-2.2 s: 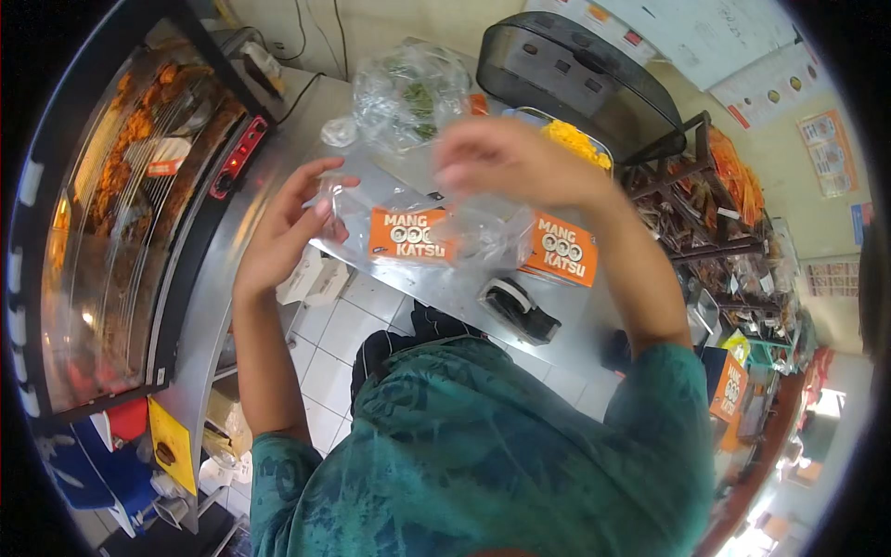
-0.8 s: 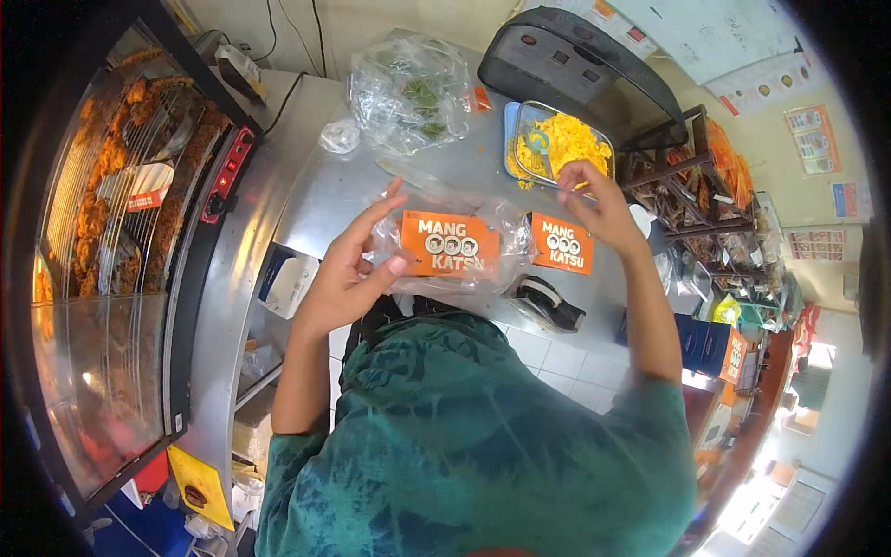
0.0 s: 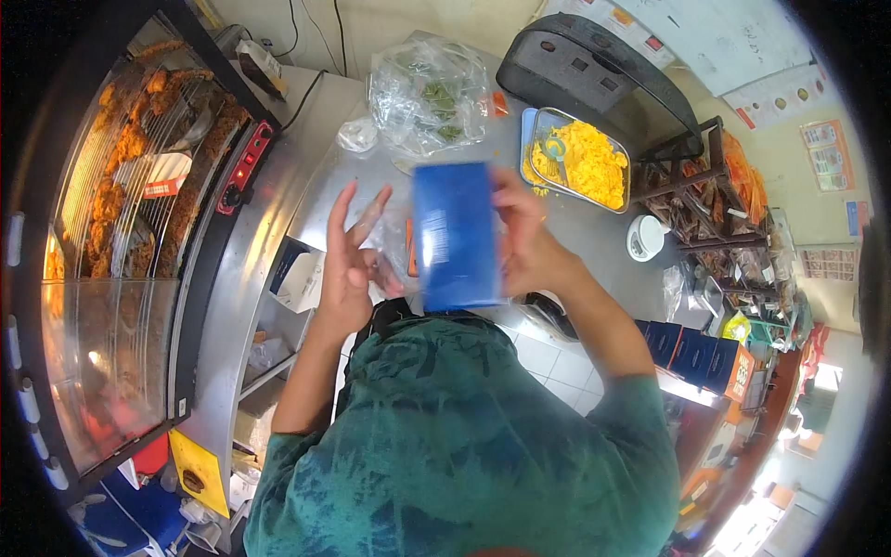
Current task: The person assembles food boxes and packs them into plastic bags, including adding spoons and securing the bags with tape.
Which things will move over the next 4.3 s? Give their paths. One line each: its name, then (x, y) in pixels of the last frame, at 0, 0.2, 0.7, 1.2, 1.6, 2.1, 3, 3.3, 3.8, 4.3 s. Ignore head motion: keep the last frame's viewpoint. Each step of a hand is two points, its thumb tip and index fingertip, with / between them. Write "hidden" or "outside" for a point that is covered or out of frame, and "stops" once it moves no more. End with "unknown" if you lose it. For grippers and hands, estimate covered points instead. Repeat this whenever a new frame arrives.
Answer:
clear plastic bag with food boxes: (400, 245) (394, 256) (452, 263) (462, 253) (468, 257) (480, 244) (499, 242) (469, 231) (479, 252) (457, 233)
orange and blue Mang Katsu box: (457, 235) (446, 240) (446, 255) (456, 249) (460, 251) (483, 245) stops
left hand: (359, 271)/(351, 184) (355, 277)/(360, 194) (372, 310)/(421, 235) (467, 294)/(480, 247) (470, 297)/(479, 247) (434, 242)/(436, 219) (495, 217)/(493, 213) (489, 236)/(488, 214) (522, 228)/(519, 210) (443, 231)/(452, 200)
right hand: (468, 281)/(488, 196) (464, 279)/(440, 212) (442, 285)/(429, 228) (521, 232)/(523, 225) (557, 257)/(550, 246) (589, 270)/(586, 249) (551, 249)/(576, 206) (478, 227)/(475, 213) (480, 240)/(477, 213) (484, 224)/(479, 198)

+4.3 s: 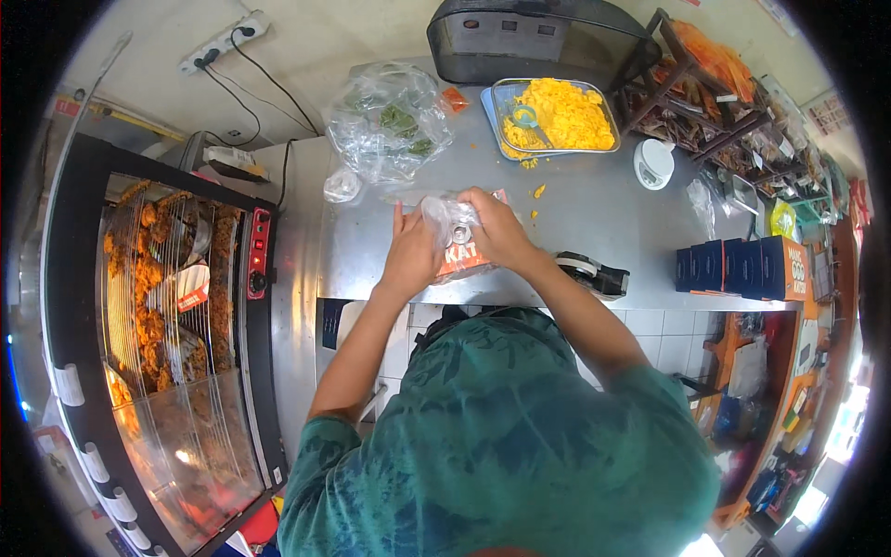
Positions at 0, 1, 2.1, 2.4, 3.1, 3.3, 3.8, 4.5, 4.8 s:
clear plastic bag with food boxes: (457, 240) (448, 254) (465, 229) (449, 237) (452, 180) (443, 124) (404, 262) (439, 247) (289, 318)
orange and blue Mang Katsu box: (459, 248) (459, 248) (466, 224) (457, 234) (481, 181) (530, 79) outside hidden hidden
left hand: (445, 242)/(440, 212) (466, 235)/(454, 229) (449, 246)/(447, 230) (442, 215)/(447, 197) (430, 84)/(425, 69) outside (326, 373)/(258, 230) unknown
right hand: (476, 222)/(460, 200) (447, 246)/(435, 205) (422, 228)/(416, 209) (463, 275)/(486, 226) (436, 272)/(471, 249) (456, 207)/(509, 224) (502, 218)/(564, 172) (524, 327)/(586, 236) (472, 331)/(512, 239)

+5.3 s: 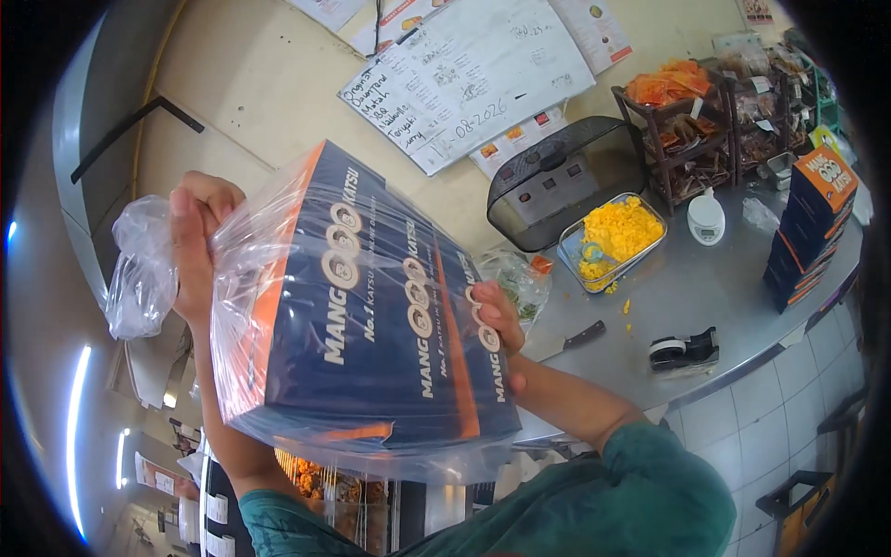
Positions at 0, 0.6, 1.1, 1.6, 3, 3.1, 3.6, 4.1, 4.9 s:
clear plastic bag with food boxes: (365, 313) (364, 317) (406, 303) (438, 293) (518, 414) (522, 411) (527, 416) (567, 384) (571, 389)
orange and blue Mang Katsu box: (313, 285) (311, 279) (383, 299) (400, 288) (510, 400) (510, 396) (518, 405) (546, 372) (546, 372)
left hand: (175, 192)/(223, 217) (196, 197)/(229, 216) (354, 241)/(339, 234) (348, 240)/(352, 219) (500, 399)/(494, 406) (500, 400)/(495, 405) (509, 415)/(504, 403) (539, 380)/(537, 376) (545, 383)/(545, 377)
right hand: (525, 390)/(487, 311) (518, 391)/(465, 325) (494, 403)/(438, 363) (491, 348)/(470, 386) (781, 193)/(781, 193) (781, 192)/(781, 192) (800, 112)/(797, 111) (614, 360)/(612, 356) (563, 378)/(561, 372)

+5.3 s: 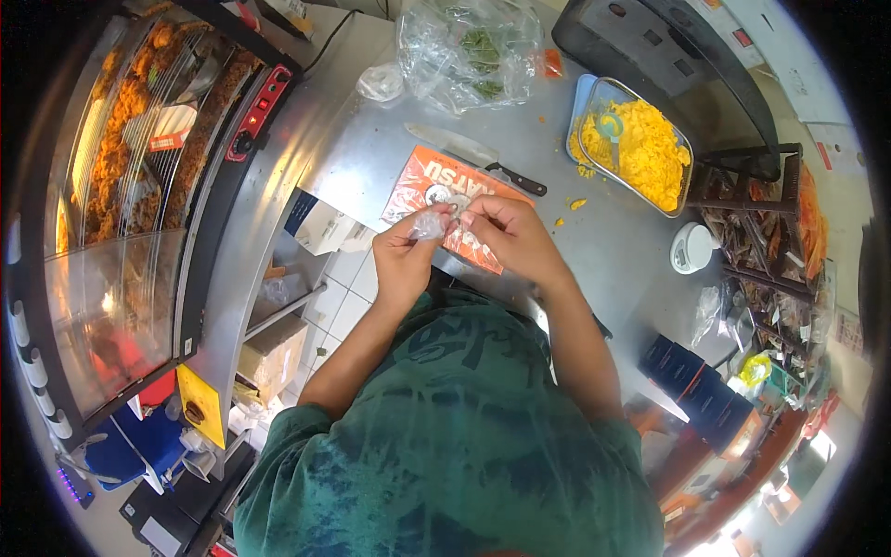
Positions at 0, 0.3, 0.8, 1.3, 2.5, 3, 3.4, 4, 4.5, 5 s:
clear plastic bag with food boxes: (448, 216) (448, 214) (447, 215) (457, 213) (474, 213) stops
long white order receipt: hidden hidden hidden hidden (34, 363) (34, 363) (33, 358) (80, 338) (146, 245) (358, 249)
left hand: (444, 222)/(446, 207) (444, 221)/(448, 205) (443, 225)/(449, 206) (442, 221)/(452, 205) (266, 267)/(247, 240) (128, 342)/(121, 333) (54, 368)/(45, 367) (61, 334)/(55, 308) (103, 182)/(126, 150) (343, 71)/(407, 66)
right hand: (471, 216)/(468, 222) (467, 230)/(470, 233) (466, 225)/(464, 227) (463, 205)/(456, 198) (390, 151)/(431, 104) (56, 357)/(46, 349) (44, 353)/(34, 327) (106, 325)/(108, 321) (231, 293)/(233, 283) (389, 336)/(399, 327)

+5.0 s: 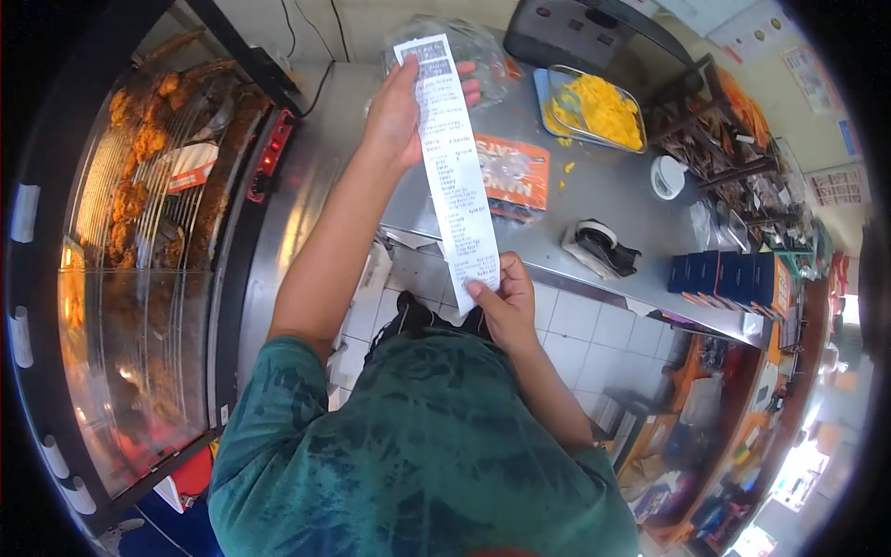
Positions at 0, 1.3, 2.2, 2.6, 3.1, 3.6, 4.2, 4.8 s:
clear plastic bag with food boxes: (510, 181) (510, 181) (510, 181) (510, 181) (510, 181) (510, 181) (491, 179) (496, 174)
long white order receipt: (452, 174) (618, 191) (593, 229) (596, 232) (620, 292) (586, 300) (494, 204) (497, 201)
black tape dispenser: (601, 251) (595, 250) (604, 230) (609, 230) stops
left hand: (411, 56)/(449, 55) (609, 200)/(600, 187) (607, 239)/(581, 227) (595, 237)/(580, 233) (638, 273)/(638, 273) (592, 283)/(579, 291) (490, 184)/(483, 177) (491, 182)/(491, 167)
right hand: (474, 281)/(481, 269) (613, 272)/(637, 245) (639, 263)/(632, 270) (623, 268)/(622, 277) (660, 279)/(667, 285) (603, 278)/(609, 273) (515, 171)/(521, 163) (498, 143)/(489, 141)

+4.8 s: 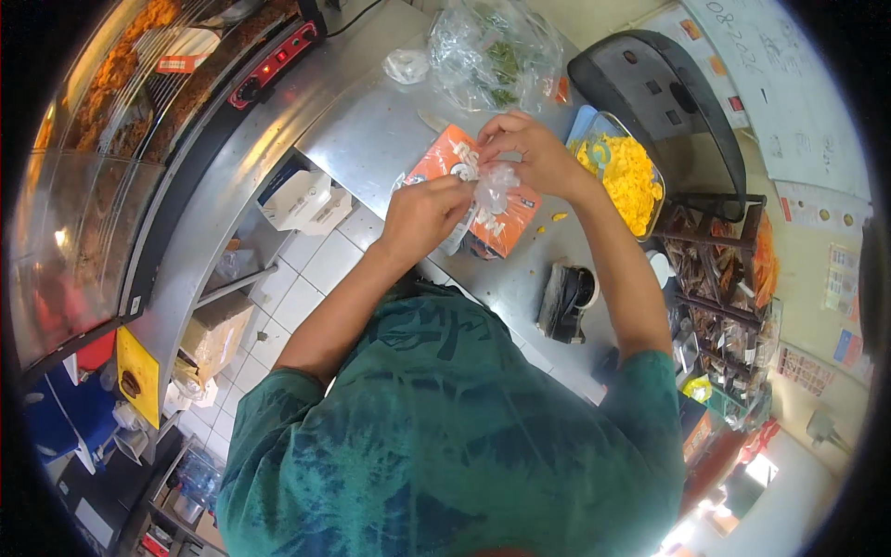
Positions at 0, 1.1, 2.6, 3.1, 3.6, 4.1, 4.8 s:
clear plastic bag with food boxes: (476, 198) (469, 200) (571, 513) (658, 513) (729, 493) (731, 482) (723, 489)
orange and blue Mang Katsu box: (476, 188) (474, 195) (577, 517) (659, 523) (735, 496) (737, 483) hidden
long white order receipt: (457, 234) hidden (575, 505) (662, 510) (741, 487) (741, 477) hidden
left hand: (464, 205)/(473, 190) (447, 220)/(451, 202) (620, 506)/(614, 502) (700, 488)/(696, 488) (743, 483)/(741, 480) (740, 471)/(738, 466) (669, 461)/(666, 461)
right hand: (494, 168)/(486, 161) (563, 204)/(559, 199) (592, 508)/(588, 498) (659, 516)/(664, 506) (722, 507)/(727, 500) (723, 496)/(725, 491) (677, 439)/(685, 439)

